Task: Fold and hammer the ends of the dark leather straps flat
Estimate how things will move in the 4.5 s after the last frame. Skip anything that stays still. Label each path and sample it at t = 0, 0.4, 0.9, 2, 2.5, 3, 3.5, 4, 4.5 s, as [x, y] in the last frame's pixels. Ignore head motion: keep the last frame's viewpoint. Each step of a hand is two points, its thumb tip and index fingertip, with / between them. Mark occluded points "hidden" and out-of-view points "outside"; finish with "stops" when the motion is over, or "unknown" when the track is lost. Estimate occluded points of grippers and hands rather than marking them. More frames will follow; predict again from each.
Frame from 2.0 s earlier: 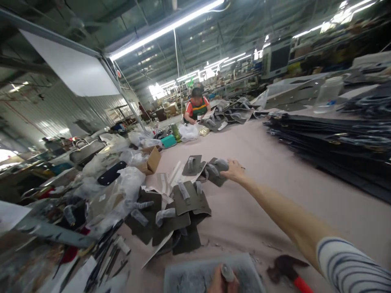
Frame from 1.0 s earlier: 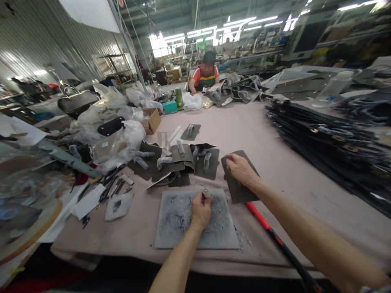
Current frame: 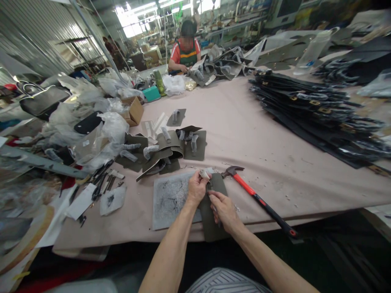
red-handled claw hammer: [257, 197] [257, 197] [252, 205] [255, 187] [260, 194] stops
metal punch tool: [204, 175] [206, 174] [208, 174] [210, 178] [205, 173] [197, 169] [204, 172] [203, 176] [207, 177]
left hand: [209, 176]/[208, 175] [209, 177]/[209, 175] [211, 179]/[213, 177] [211, 181]/[215, 180] [210, 175]/[208, 174] [204, 170]/[201, 169] [209, 175]/[208, 174] [208, 178]/[208, 177] [209, 181]/[212, 181]
right hand: [209, 195]/[207, 192] [224, 194]/[222, 188] [246, 202]/[249, 205] [254, 191]/[259, 195] [219, 208]/[212, 206] [214, 193]/[216, 186] [214, 196]/[214, 187] [235, 190]/[240, 184] [254, 197]/[257, 199]

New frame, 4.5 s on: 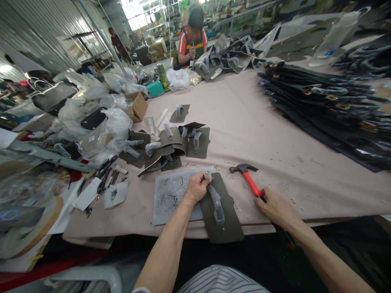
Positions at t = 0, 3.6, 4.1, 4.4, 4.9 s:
metal punch tool: [207, 176] hidden hidden hidden [196, 172]
dark leather panel with wrapped strap: [179, 113] [179, 113] [179, 113] [206, 113] [224, 114]
curved leather panel with white backing: [164, 120] [148, 130] [173, 123] stops
right hand: [256, 198]/[258, 199] [163, 127]/[164, 129] [182, 112]/[185, 115] [209, 111]/[211, 111] [221, 114]/[224, 106]

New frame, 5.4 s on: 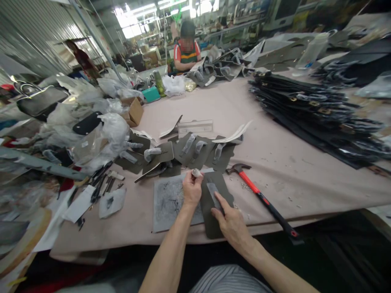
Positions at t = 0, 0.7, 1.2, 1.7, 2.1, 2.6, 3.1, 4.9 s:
red-handled claw hammer: [259, 195] [257, 196] [255, 182] [254, 187] [254, 190] [261, 195] [261, 195] [278, 161]
metal punch tool: [195, 173] [206, 173] [210, 174] [210, 174] [210, 175] [209, 172] [190, 170] [207, 183]
dark leather panel with wrapped strap: [217, 203] [219, 205] [219, 205] [219, 205] [219, 205] [221, 208] [218, 211] [218, 215]
left hand: [201, 175]/[200, 173] [210, 175]/[210, 173] [211, 179]/[215, 175] [211, 179]/[215, 176] [212, 180]/[215, 177] [210, 173]/[211, 172] [197, 169]/[194, 167] [209, 186]/[211, 183]
right hand: [215, 209]/[213, 193] [256, 196]/[259, 192] [251, 187]/[255, 196] unknown

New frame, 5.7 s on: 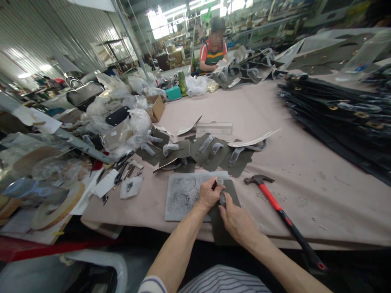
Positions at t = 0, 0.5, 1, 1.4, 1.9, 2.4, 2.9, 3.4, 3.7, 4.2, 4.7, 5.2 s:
red-handled claw hammer: [278, 208] [278, 208] [278, 208] [278, 208] [278, 208] [278, 208] [278, 208] [275, 209] [276, 200] [273, 202] [271, 204] [280, 219]
metal punch tool: [218, 182] [213, 180] [208, 178] [205, 176] [205, 174] [210, 174] [218, 179] [220, 180] [224, 183] [223, 182] [224, 183] [209, 171]
dark leather panel with wrapped strap: [254, 140] [254, 140] [254, 140] [246, 141] [247, 156] [231, 217] [230, 214] [231, 215] [231, 215] [231, 215] [231, 215] [225, 215]

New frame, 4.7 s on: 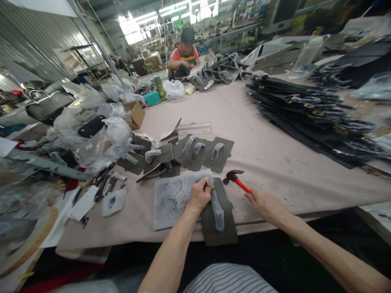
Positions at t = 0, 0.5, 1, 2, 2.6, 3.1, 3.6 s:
red-handled claw hammer: [250, 194] [259, 206] [259, 206] [253, 201] [243, 194] [243, 192] [254, 198]
metal punch tool: [209, 181] [193, 173] [197, 176] [205, 182] [210, 185] stops
left hand: [211, 185]/[213, 184] [201, 172]/[199, 172] [205, 177]/[203, 175] [209, 185]/[209, 181] [210, 188]/[214, 186] stops
right hand: [246, 192]/[248, 195] [214, 208]/[211, 207] [211, 196]/[216, 190] [248, 200]/[253, 204] [240, 191]/[249, 199] [239, 195]/[245, 201] [225, 199]/[217, 190]

